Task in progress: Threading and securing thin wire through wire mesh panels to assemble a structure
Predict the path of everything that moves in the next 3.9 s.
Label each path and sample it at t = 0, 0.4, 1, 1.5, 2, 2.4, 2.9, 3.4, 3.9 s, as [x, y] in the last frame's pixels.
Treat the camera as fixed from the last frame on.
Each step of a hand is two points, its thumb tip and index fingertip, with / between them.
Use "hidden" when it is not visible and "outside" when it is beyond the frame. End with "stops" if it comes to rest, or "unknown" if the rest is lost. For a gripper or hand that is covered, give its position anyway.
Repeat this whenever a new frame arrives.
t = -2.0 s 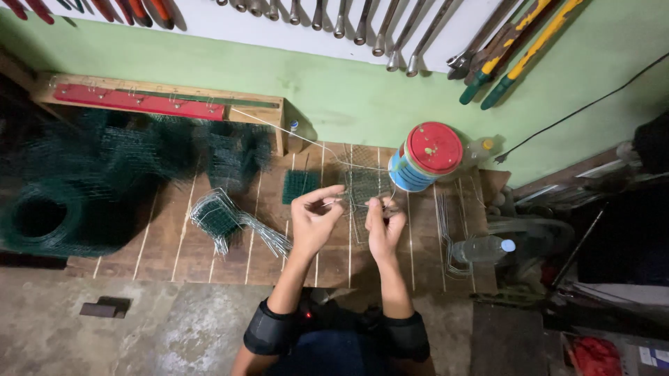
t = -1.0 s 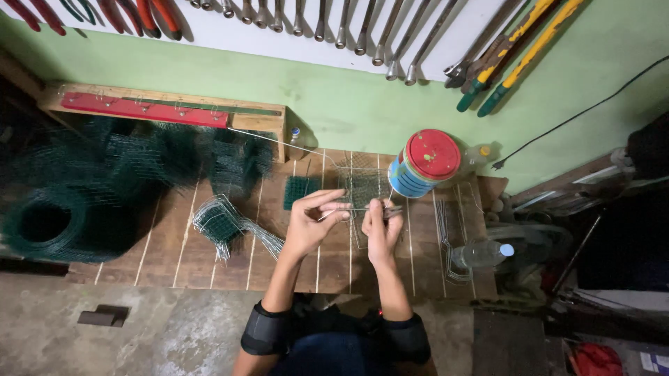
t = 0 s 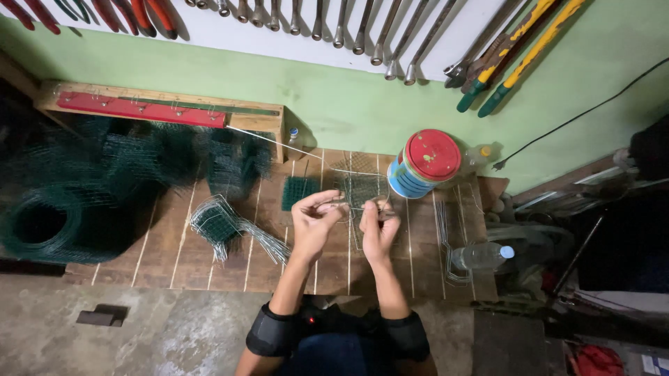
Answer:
bent wire frame with long tail: [353, 185] [354, 183] [363, 173] [355, 174] [353, 172] [352, 175] [350, 175] [347, 175] [345, 174]
red-handled pliers: [385, 215] [384, 214] [386, 212] [383, 208] [380, 209] [378, 215] [383, 213] [380, 213] [371, 212]
left hand: [343, 209]/[339, 193] [342, 208]/[339, 191] [359, 214]/[329, 169] [352, 203]/[347, 188] [346, 201]/[344, 184] [346, 203]/[343, 187] [352, 207]/[351, 194] [345, 202]/[341, 187] [340, 205]/[340, 192]
right hand: [370, 204]/[368, 213] [371, 203]/[367, 211] [381, 195]/[378, 204] [367, 201]/[363, 209] [364, 201]/[363, 207] [355, 207]/[356, 205] [364, 201]/[363, 204] [359, 205]/[357, 203] [354, 203]/[354, 201]

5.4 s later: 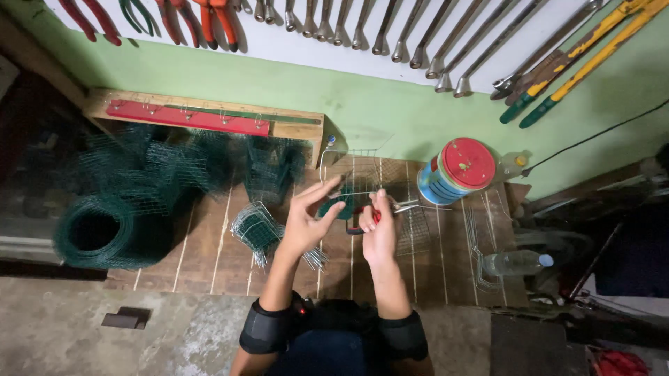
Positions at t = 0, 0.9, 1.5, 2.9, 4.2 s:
bent wire frame with long tail: [358, 174] [362, 177] [365, 178] [363, 180] [371, 180]
left hand: [342, 207]/[339, 177] [340, 193]/[342, 177] [344, 199]/[345, 180] [349, 196]/[343, 179] [371, 204]/[370, 183]
right hand: [385, 193]/[377, 197] [384, 201]/[378, 207] [391, 202]/[384, 206] [387, 204]/[378, 211] [394, 202]/[384, 206]

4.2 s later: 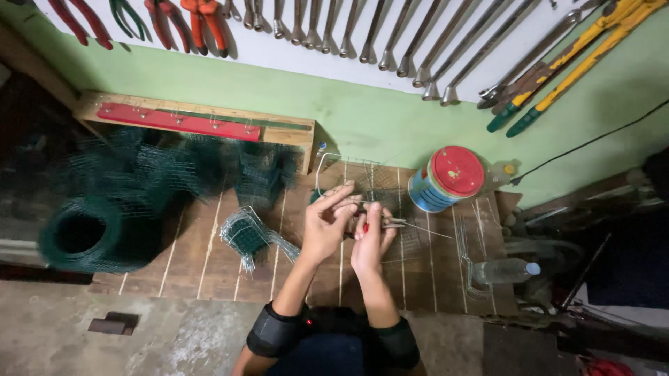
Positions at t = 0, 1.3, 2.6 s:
bent wire frame with long tail: [353, 184] [382, 195] [394, 197]
red-handled pliers: [378, 225] [410, 235] [423, 241]
left hand: [353, 208]/[352, 187] [377, 214]/[375, 199] [398, 226]/[393, 203]
right hand: [377, 206]/[366, 209] [404, 219]/[395, 223] [417, 223]/[410, 232]

